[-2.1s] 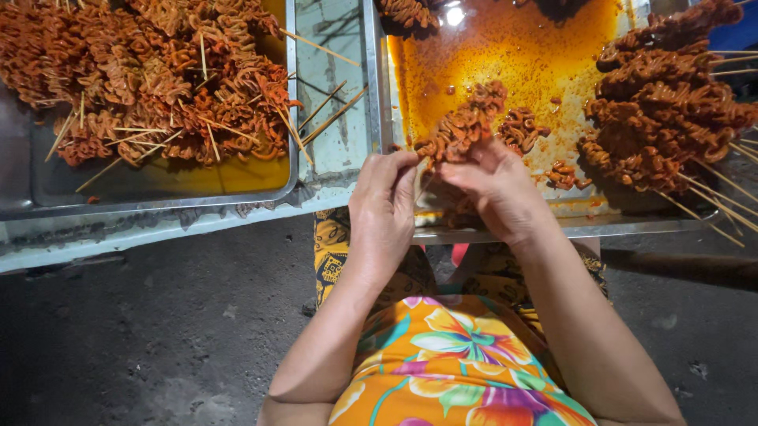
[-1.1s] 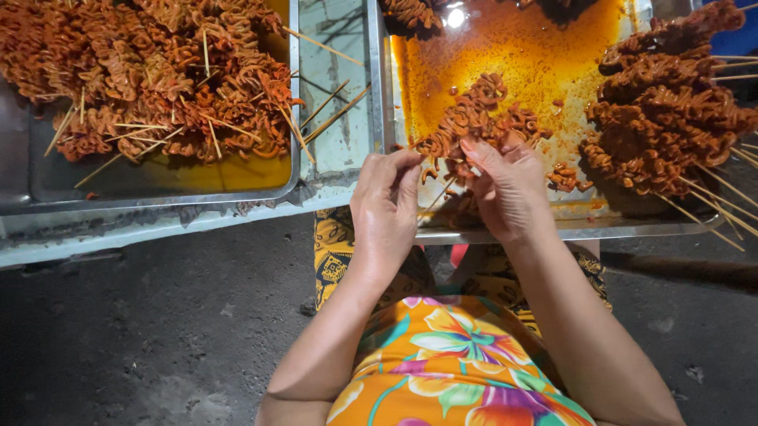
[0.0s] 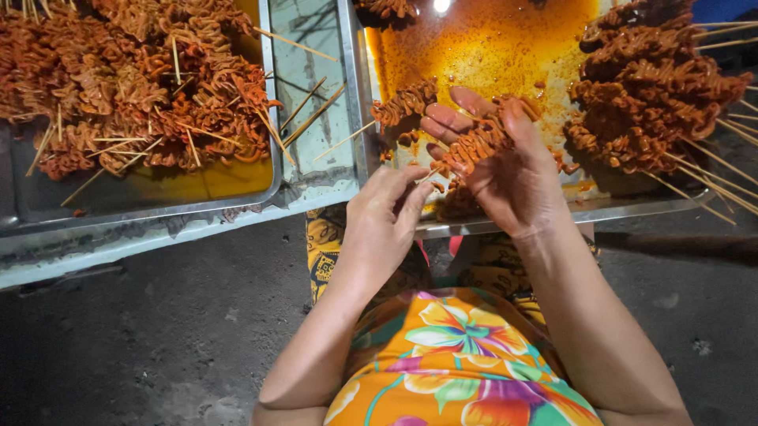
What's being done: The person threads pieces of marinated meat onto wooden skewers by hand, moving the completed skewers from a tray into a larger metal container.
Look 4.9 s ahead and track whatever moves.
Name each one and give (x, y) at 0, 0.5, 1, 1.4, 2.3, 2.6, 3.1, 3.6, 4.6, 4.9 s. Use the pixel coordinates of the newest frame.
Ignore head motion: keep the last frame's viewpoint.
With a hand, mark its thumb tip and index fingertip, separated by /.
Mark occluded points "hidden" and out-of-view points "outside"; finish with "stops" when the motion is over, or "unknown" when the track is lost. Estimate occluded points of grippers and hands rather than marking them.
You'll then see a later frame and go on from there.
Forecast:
skewer of bright orange marinated meat: (483, 140) (478, 130) (468, 113) (480, 124) (477, 137) (472, 144) (460, 156) (466, 159) (440, 126) (439, 126)
left hand: (427, 188)/(423, 173) (417, 183)/(413, 176) (408, 174)/(403, 167) (417, 183)/(413, 176) (426, 188)/(422, 180) (424, 191)/(421, 184) (423, 192)/(420, 183) (425, 197)/(421, 192) (415, 184)/(419, 181) (414, 181)/(417, 179)
right hand: (520, 106)/(461, 95) (467, 164)/(458, 146) (444, 179)/(440, 170) (478, 160)/(477, 142) (451, 163)/(446, 157) (492, 141)/(481, 126) (475, 154)/(476, 146) (509, 124)/(497, 110) (445, 189)/(436, 167) (440, 183)/(434, 175)

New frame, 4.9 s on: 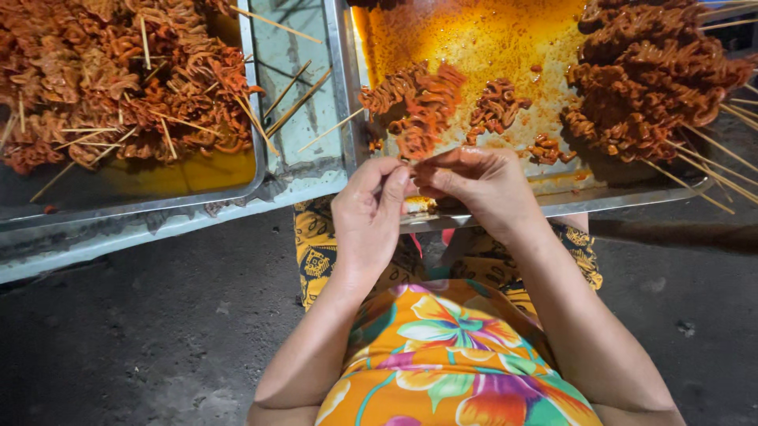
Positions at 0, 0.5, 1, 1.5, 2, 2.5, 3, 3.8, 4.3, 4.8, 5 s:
skewer of bright orange marinated meat: (429, 114) (402, 111) (411, 121) (410, 123) (412, 128) (410, 135) (414, 138) (421, 151) (427, 152) stops
strip of marinated meat: hidden (446, 164) (440, 169) (477, 151) (480, 135) (475, 146) (476, 136) (469, 139) (477, 128) stops
left hand: (403, 172)/(407, 170) (371, 171)/(371, 159) (373, 179)/(374, 164) (374, 177)/(373, 166) (376, 179)/(375, 169) (374, 183)/(373, 174) (376, 183)/(375, 174) (381, 192)/(379, 183) (384, 192)/(380, 183) stops
right hand: (431, 173)/(425, 165) (517, 186)/(508, 166) (443, 170)/(444, 161) (495, 138)/(492, 133) (499, 124)/(495, 111) (480, 145)/(475, 142) (491, 140)/(488, 124) (490, 125)/(483, 110) (487, 127)/(485, 113) (492, 133)/(505, 102) (498, 129)/(508, 103)

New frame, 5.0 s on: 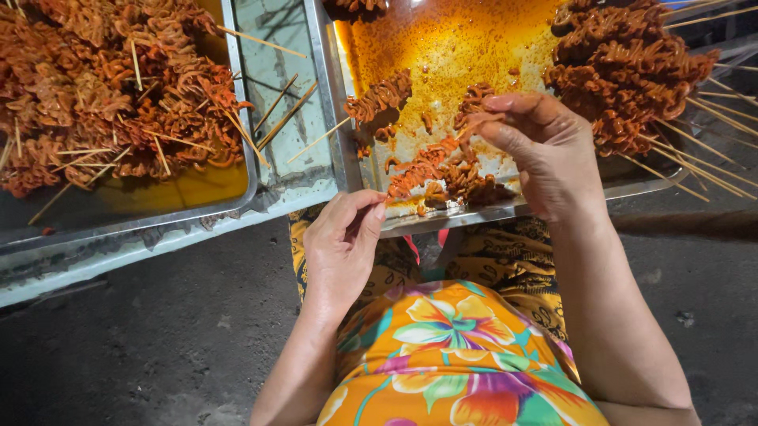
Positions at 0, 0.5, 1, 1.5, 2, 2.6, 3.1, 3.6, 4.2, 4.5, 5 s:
right hand: (490, 135)/(499, 109) (488, 122)/(488, 99) (464, 151)/(461, 128) (481, 143)/(477, 132) (493, 132)/(498, 122) (494, 128)/(499, 119) (485, 124)/(478, 107) (486, 122)/(480, 108) (475, 134)/(469, 119) (483, 131)/(470, 113) (479, 130)/(478, 120)

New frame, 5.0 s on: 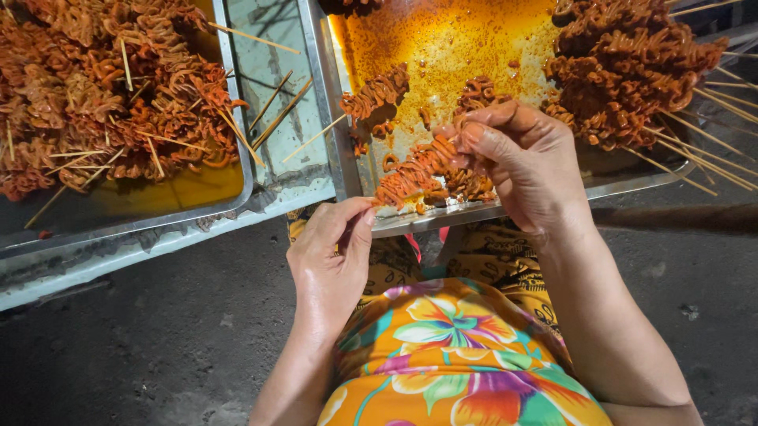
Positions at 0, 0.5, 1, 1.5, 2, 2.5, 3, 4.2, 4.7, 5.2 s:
left hand: (370, 210)/(365, 202) (369, 217)/(369, 204) (373, 211)/(370, 203) (376, 212)/(371, 204) (373, 213)/(368, 205) (369, 219)/(367, 207) (369, 221)/(365, 211) (366, 221)/(361, 212) (364, 226)/(361, 213) (368, 243)/(368, 227)
right hand: (478, 130)/(477, 120) (480, 141)/(476, 131) (484, 139)/(483, 114) (484, 129)/(462, 122) (480, 133)/(469, 130) (475, 148)/(470, 139) (489, 122)/(454, 118) (477, 146)/(473, 125) (471, 139)/(472, 128) (471, 152)/(477, 139)

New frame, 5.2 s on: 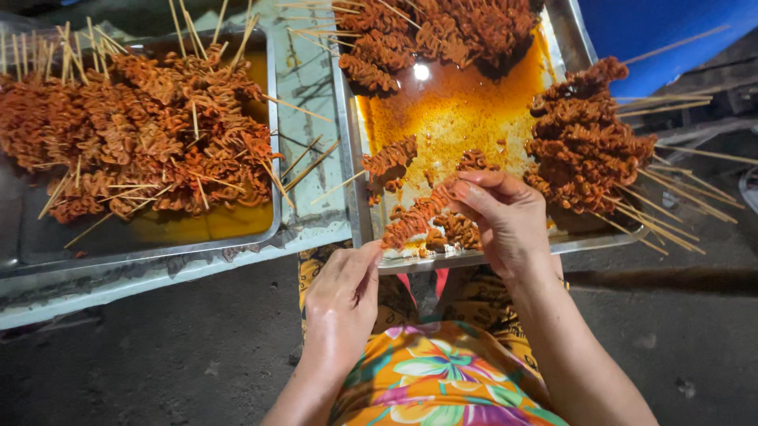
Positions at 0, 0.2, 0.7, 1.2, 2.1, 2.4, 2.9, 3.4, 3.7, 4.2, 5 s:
skewer of dark orange marinated meat: (390, 156) (390, 156) (390, 156) (390, 156) (390, 156) (390, 156) (390, 156) (390, 156) (390, 156) (386, 150) (382, 142)
skewer of bright orange marinated meat: (422, 213) (425, 217) (426, 217) (423, 219) (434, 195) (401, 160) (356, 105) (473, 84) (586, 56) stops
left hand: (377, 262)/(378, 247) (378, 268)/(379, 249) (379, 266)/(379, 252) (377, 262)/(375, 251) (385, 237)/(385, 227) (344, 192)/(346, 181) (314, 131)/(313, 127) (438, 131)/(442, 119) (557, 40)/(555, 45) unknown
right hand: (467, 190)/(472, 180) (464, 197)/(469, 183) (468, 194)/(470, 183) (461, 201)/(461, 191) (460, 188)/(463, 163) (439, 210)/(447, 177) (425, 217)/(430, 194) (421, 221)/(428, 201) (425, 226)/(435, 218) (430, 224)/(433, 211) (433, 220)/(439, 205)

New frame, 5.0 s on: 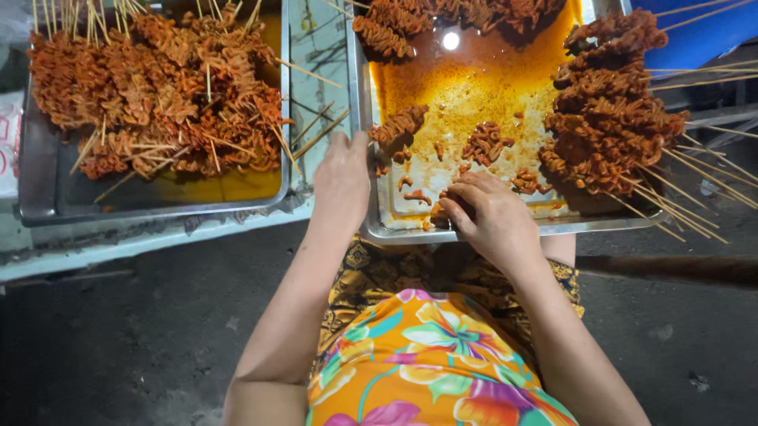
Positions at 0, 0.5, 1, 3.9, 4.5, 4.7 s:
skewer of dark orange marinated meat: (399, 124) (447, 152) (457, 163) hidden hidden hidden
left hand: (358, 156)/(361, 142) (393, 186)/(394, 174) (409, 192)/(415, 178) (320, 216)/(317, 203) (336, 89)/(342, 76) (335, 16)/outside
right hand: (445, 204)/(453, 189) (515, 144)/(498, 134) (502, 147)/(496, 140) unknown

